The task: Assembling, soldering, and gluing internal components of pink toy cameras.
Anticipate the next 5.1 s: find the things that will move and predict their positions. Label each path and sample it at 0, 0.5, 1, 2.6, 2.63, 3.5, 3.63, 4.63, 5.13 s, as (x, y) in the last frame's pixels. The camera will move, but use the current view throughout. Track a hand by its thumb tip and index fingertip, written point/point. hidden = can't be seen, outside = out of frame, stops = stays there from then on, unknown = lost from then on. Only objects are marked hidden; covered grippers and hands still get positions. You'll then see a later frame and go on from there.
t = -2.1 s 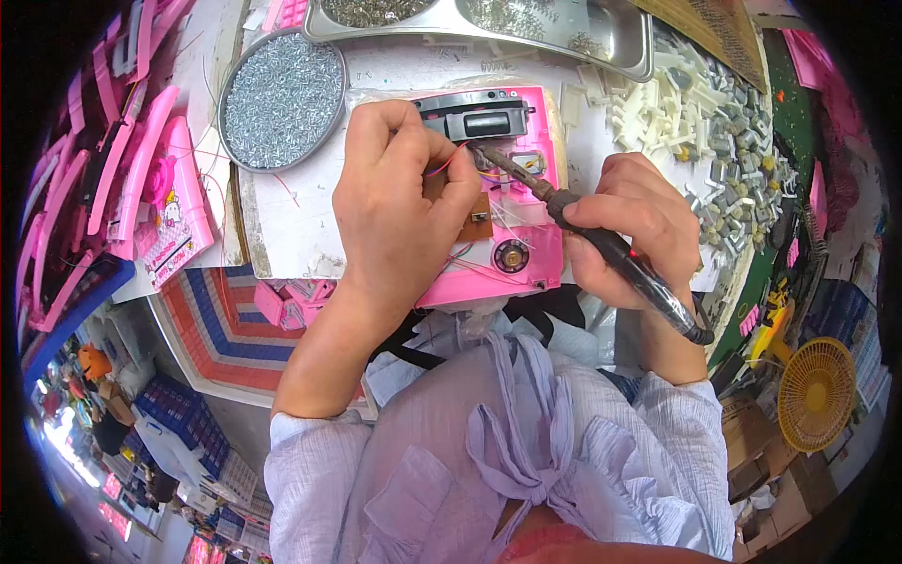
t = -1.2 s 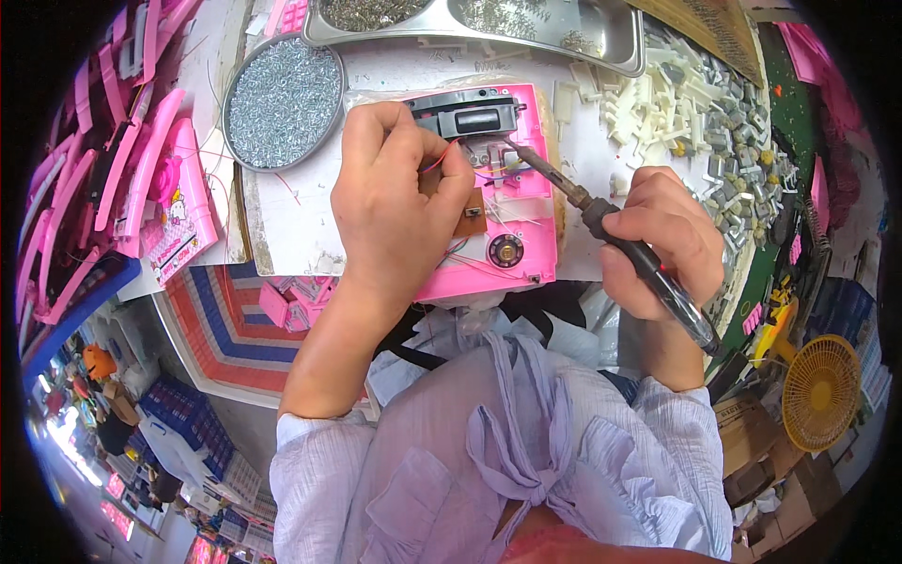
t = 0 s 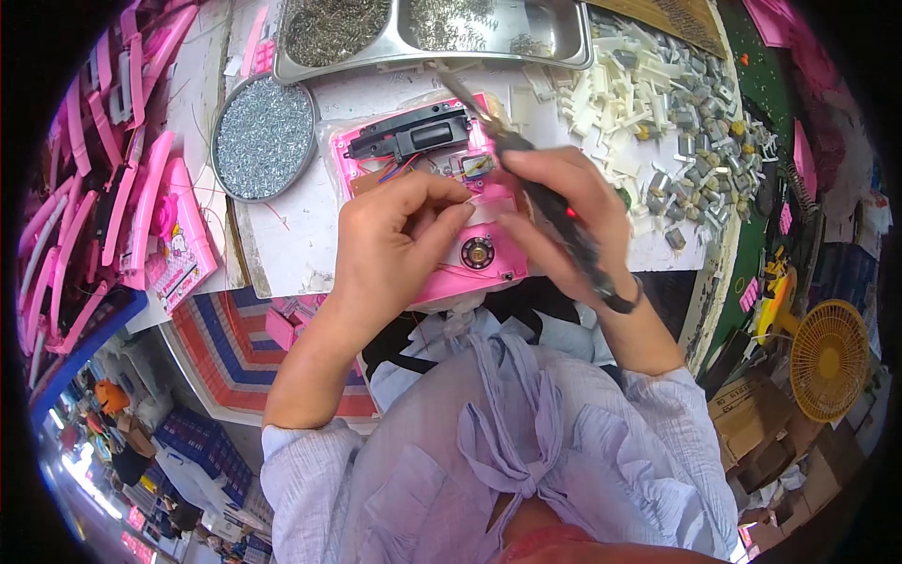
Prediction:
soldering iron with black handle: (543, 193) (538, 201) (615, 285) (606, 283) (606, 283) (639, 278) (641, 278) (819, 299) hidden
left hand: (463, 211)/(457, 200) (461, 210)/(456, 201) (454, 240)/(457, 225) (456, 249)/(472, 230) (456, 250)/(471, 231) (447, 253)/(474, 234) (447, 253)/(473, 233) (461, 260)/(462, 240) (432, 269)/(449, 243)
right hand: (506, 218)/(507, 152) (511, 208)/(502, 166) (602, 290)/(596, 270) (587, 294)/(583, 267) (587, 294)/(582, 267) (619, 279)/(617, 252) (624, 280)/(620, 249) (830, 297)/(829, 289) (766, 233)/(757, 213)

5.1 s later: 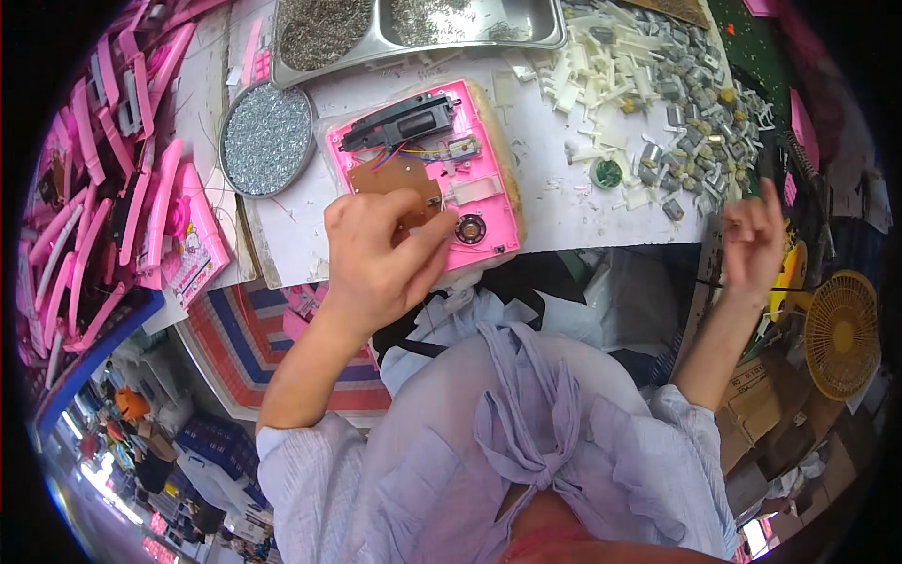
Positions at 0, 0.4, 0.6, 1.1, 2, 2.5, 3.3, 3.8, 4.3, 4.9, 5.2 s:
pink toy casing with circuit board and speaker: (426, 178) (426, 178) (450, 162) (466, 211) (442, 193) (442, 193) (442, 193) (442, 193) (442, 193) hidden hidden
pink back cover with slot: hidden hidden hidden hidden hidden hidden hidden (295, 80) (434, 174) (427, 182) (424, 183)
left hand: (432, 248)/(446, 221) (438, 233)/(446, 205) (445, 194)/(449, 164) (449, 182)/(445, 160) (422, 183)/(441, 157) (449, 152)/(449, 140) (442, 134)/(433, 89) (232, 146)/(263, 105) (420, 237)/(345, 161) (405, 257)/(354, 204) (406, 259)/(365, 213)
right hand: (766, 201)/(755, 181) (477, 147)/(503, 140) (478, 149)/(499, 147) (472, 171)/(483, 163) outside unknown

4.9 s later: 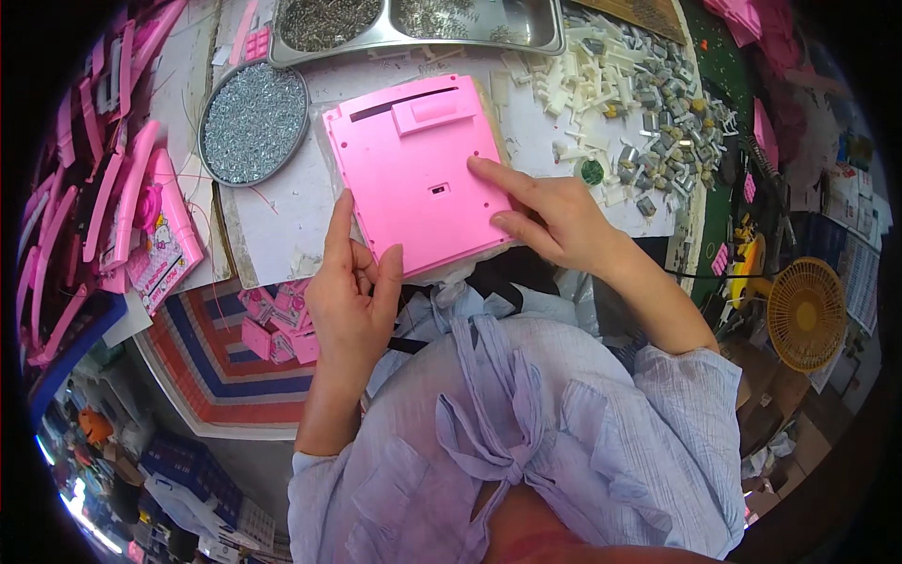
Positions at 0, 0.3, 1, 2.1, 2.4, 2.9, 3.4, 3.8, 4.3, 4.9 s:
left hand: (394, 251)/(343, 196) (394, 254)/(353, 206) (261, 147)/(249, 149) (354, 139)/(334, 152) (356, 141)/(332, 150) (259, 138)/(235, 148) (256, 141)/(244, 143) (363, 175)/(345, 178) (487, 215)/(469, 214) (238, 146)/(224, 148)
right hand: (496, 223)/(471, 158) (489, 221)/(460, 169) (468, 172)/(468, 155) (335, 37)/(356, 32) (452, 80)/(463, 73) (420, 60)/(426, 48) (246, 99)/(249, 92) (447, 116)/(445, 102) (483, 144)/(464, 124) (256, 129)/(255, 126)

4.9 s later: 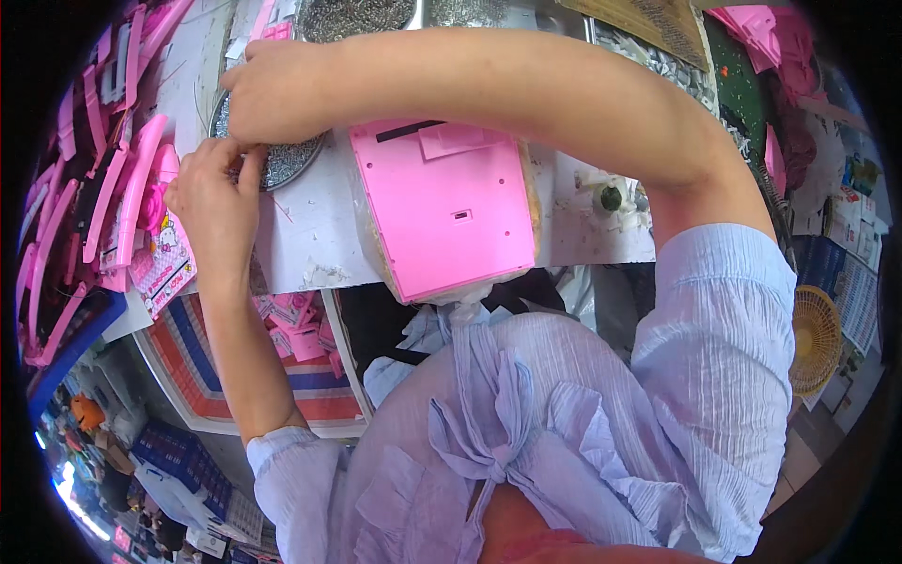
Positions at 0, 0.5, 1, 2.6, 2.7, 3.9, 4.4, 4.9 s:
grey electric screwdriver: hidden hidden hidden outside outside outside (807, 323) (810, 348)
left hand: (251, 144)/(236, 146) (238, 123)/(230, 122) (323, 148)/(335, 145) (414, 222)/(413, 215) (421, 222)/(419, 215) (424, 235)/(420, 220) (484, 265)/(486, 251) (507, 288)/(511, 286)
right hand: (271, 127)/(270, 124) (306, 71)/(309, 58) (344, 124)/(333, 113) (597, 37)/outside (565, 32)/outside (577, 69)/(524, 6) (763, 409)/(750, 297) (786, 414)/(773, 336)

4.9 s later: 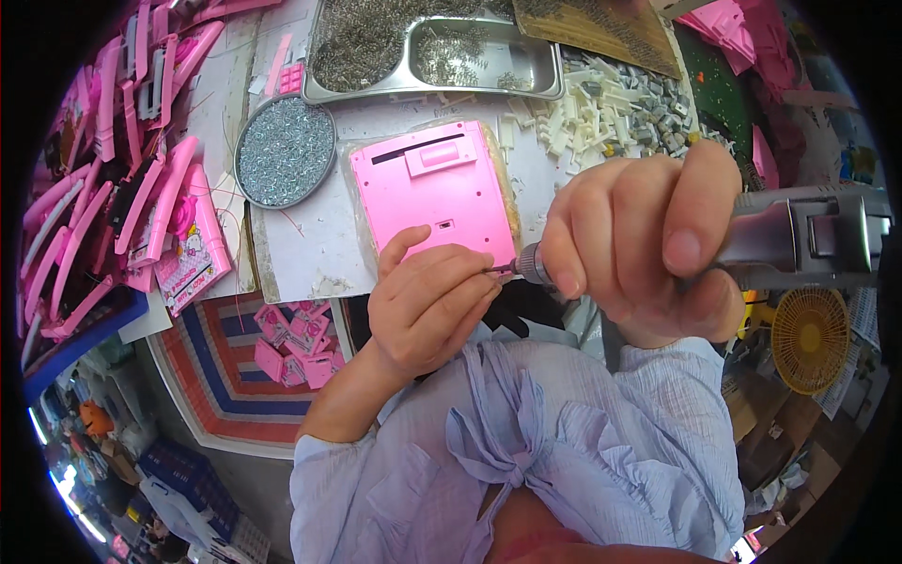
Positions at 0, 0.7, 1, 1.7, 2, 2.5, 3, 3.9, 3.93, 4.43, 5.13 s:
grey electric screwdriver: (733, 243) (640, 304) (629, 314) (581, 196) (577, 40) (525, 29) (453, 140) (389, 59) (371, 58) (347, 108) (307, 295)
left hand: (488, 288)/(487, 281) (441, 249)/(442, 241) (445, 248)/(443, 241) (442, 256)/(446, 243) (447, 256)/(442, 248) (448, 255)/(445, 245) (417, 250)/(408, 242) (416, 243)/(398, 256) (416, 243)/(398, 256) (408, 237)/(394, 238) (399, 264)/(384, 263)
right hand: (729, 320)/(687, 244) (555, 336)/(565, 296) (536, 347)/(554, 312) (486, 230)/(518, 210) (510, 59)/(549, 85) (481, 72)/(482, 50) (457, 277)/(431, 215) (300, 142)/(325, 128) (295, 141)/(325, 127) (295, 188)/(316, 161) (300, 367)/(327, 285)

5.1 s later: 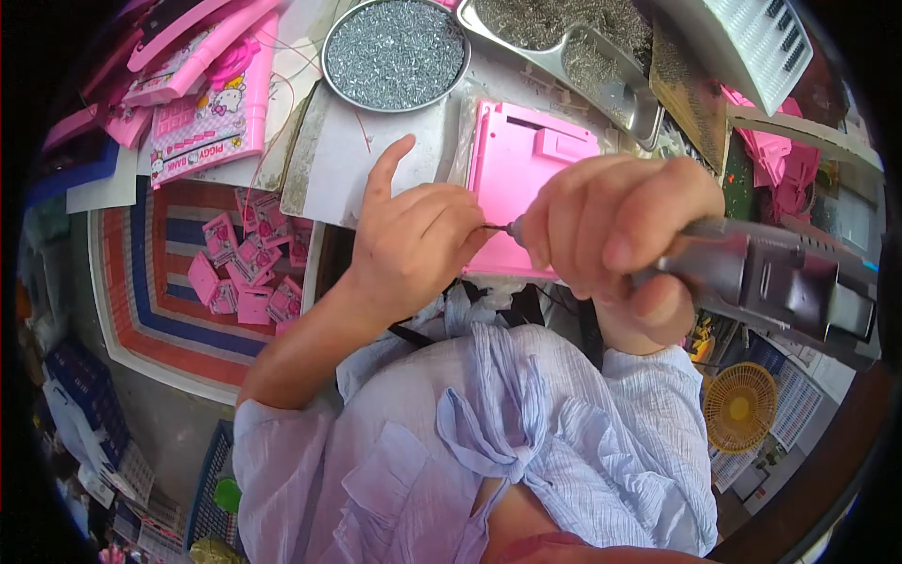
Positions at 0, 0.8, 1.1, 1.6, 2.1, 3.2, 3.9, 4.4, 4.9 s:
pink back cover with slot: (524, 186) (524, 186) (524, 186) (524, 186) (524, 186) (536, 203) (475, 217) (277, 278) (269, 315)
grey electric screwdriver: (719, 271) (617, 280) (689, 311) (618, 352) (733, 320) (733, 218) (781, 298) (789, 198) (792, 129)
left hand: (481, 227)/(475, 220) (441, 227)/(423, 234) (466, 242)/(463, 240) (458, 264)/(493, 228) (493, 241)/(536, 222) (549, 169)/(557, 130) (421, 206)/(400, 164) (266, 292)/(267, 298) unknown
right hand: (674, 331)/(628, 247) (474, 259)/(499, 254) (583, 344)/(583, 278) (501, 348)/(524, 319) (679, 319)/(675, 290) (675, 174)/(667, 182) (814, 331)/(818, 301) (766, 176)/(759, 145) (747, 170)/(779, 129)

